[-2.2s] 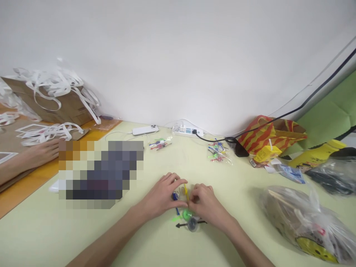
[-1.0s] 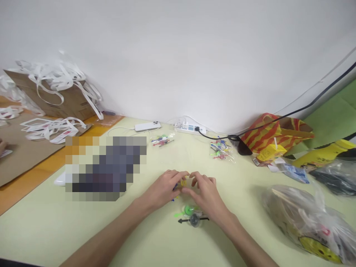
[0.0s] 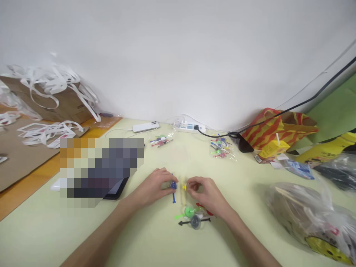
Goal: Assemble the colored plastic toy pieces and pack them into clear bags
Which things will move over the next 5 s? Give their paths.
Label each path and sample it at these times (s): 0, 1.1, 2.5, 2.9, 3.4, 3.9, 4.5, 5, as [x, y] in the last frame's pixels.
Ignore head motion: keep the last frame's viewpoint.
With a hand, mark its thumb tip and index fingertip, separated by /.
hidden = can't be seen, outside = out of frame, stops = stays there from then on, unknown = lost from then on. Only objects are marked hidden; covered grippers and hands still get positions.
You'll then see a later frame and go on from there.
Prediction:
green plastic arrow spinner: [188, 212] [188, 212] [191, 185] [185, 186] [185, 187] [185, 196] [187, 187] [186, 190]
white plastic arrow spinner: hidden [202, 210] [202, 210] [202, 210] [199, 200] [204, 186] [194, 187] [193, 187]
left hand: [176, 190]/[178, 186] [177, 190]/[183, 183] [184, 188]/[188, 179] [184, 189]/[188, 183] [184, 189]/[189, 184] [196, 196]/[200, 187] [189, 188]/[194, 183] [186, 184]/[190, 182]
right hand: [190, 190]/[185, 187] [205, 192]/[203, 192] [193, 192]/[194, 190] [195, 190]/[196, 186] [198, 201]/[203, 208] [199, 185]/[204, 191] [200, 181]/[201, 194] [197, 192]/[193, 188]

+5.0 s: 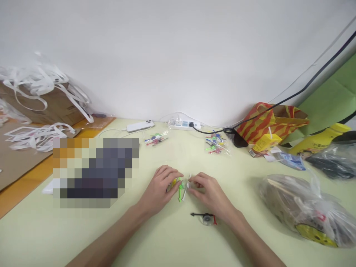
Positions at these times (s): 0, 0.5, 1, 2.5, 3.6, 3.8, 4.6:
red plastic arrow spinner: [215, 220] [215, 220] [213, 202] [201, 184] [192, 185] stops
black plastic arrow spinner: [207, 218] [207, 218] [207, 218] [207, 218] [207, 218] [207, 218] [198, 186]
left hand: [180, 182]/[184, 179] [179, 181]/[183, 178] [177, 180]/[182, 179] [177, 180]/[182, 179] [176, 180]/[182, 179] [179, 182]/[184, 181] [160, 167]/[163, 167]
right hand: [191, 189]/[187, 185] [201, 179]/[198, 177] [207, 195]/[204, 192] [203, 190]/[201, 189] [208, 217]/[207, 205] [213, 222]/[207, 223] [209, 176]/[205, 177]

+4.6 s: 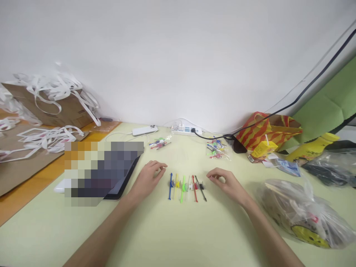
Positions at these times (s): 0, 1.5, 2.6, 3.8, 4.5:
blue plastic arrow spinner: [171, 184] [169, 187] [170, 180] [182, 184] [183, 182]
left hand: [165, 169]/[168, 169] [166, 186]/[171, 186] [169, 183]/[174, 180] [179, 188]/[186, 182] [179, 186]/[183, 181]
right hand: [211, 178]/[207, 180] [212, 181]/[207, 184] [207, 179]/[202, 179] [185, 189]/[181, 180] [186, 189]/[181, 181]

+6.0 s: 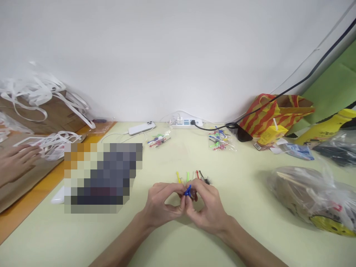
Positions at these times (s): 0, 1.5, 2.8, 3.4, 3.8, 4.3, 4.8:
blue plastic arrow spinner: [188, 191] [193, 184] [163, 192] [164, 192] [169, 185] stops
left hand: [184, 194]/[187, 193] [181, 184]/[185, 184] [165, 183]/[166, 186] [166, 200]/[168, 189] [170, 190]/[175, 179] [171, 187]/[173, 184] [170, 186]/[173, 183]
right hand: [188, 199]/[186, 198] [188, 190]/[191, 188] [165, 166]/[170, 175] [206, 174]/[206, 179] [203, 177]/[202, 182] [197, 181]/[194, 184] [185, 185]/[178, 181]

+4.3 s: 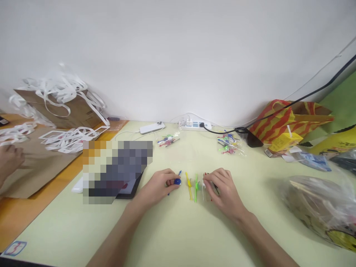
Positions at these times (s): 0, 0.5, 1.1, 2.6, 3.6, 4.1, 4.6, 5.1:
yellow plastic arrow spinner: [189, 184] [188, 184] [193, 182] [179, 176] [183, 185] [184, 184] [185, 195] [185, 195]
green plastic arrow spinner: [197, 186] [197, 186] [197, 186] [197, 186] [197, 186] [196, 187] [192, 181] [187, 181]
left hand: [180, 186]/[183, 183] [179, 185]/[182, 183] [187, 183]/[189, 179] [179, 179]/[180, 176] [183, 189]/[186, 182] [186, 183]/[191, 179] stops
right hand: [207, 182]/[204, 185] [194, 185]/[188, 181] [195, 184]/[191, 180] [209, 177]/[210, 186] [202, 179]/[202, 183] [198, 189]/[194, 192] [192, 184]/[193, 179] [191, 183]/[190, 189]

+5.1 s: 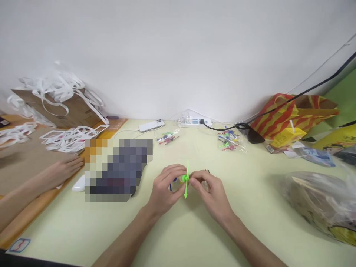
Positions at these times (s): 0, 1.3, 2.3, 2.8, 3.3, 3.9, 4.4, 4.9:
green plastic arrow spinner: [186, 179] [194, 184] [190, 183] [203, 187] stops
white plastic arrow spinner: [203, 187] [203, 187] [204, 184] [203, 185] [210, 178] [214, 177] [206, 176] [216, 180]
left hand: [186, 182]/[189, 176] [192, 185]/[194, 180] [189, 184]/[190, 179] [191, 183]/[195, 184] [191, 180]/[198, 186] [206, 177]/[212, 172] [206, 180]/[208, 176] [205, 185]/[204, 181]
right hand: [190, 180]/[189, 186] [201, 177]/[199, 183] [205, 191]/[204, 182] [205, 188]/[206, 185] [209, 180]/[209, 175] [214, 179]/[207, 174] [207, 181]/[204, 193] [219, 183]/[223, 197]

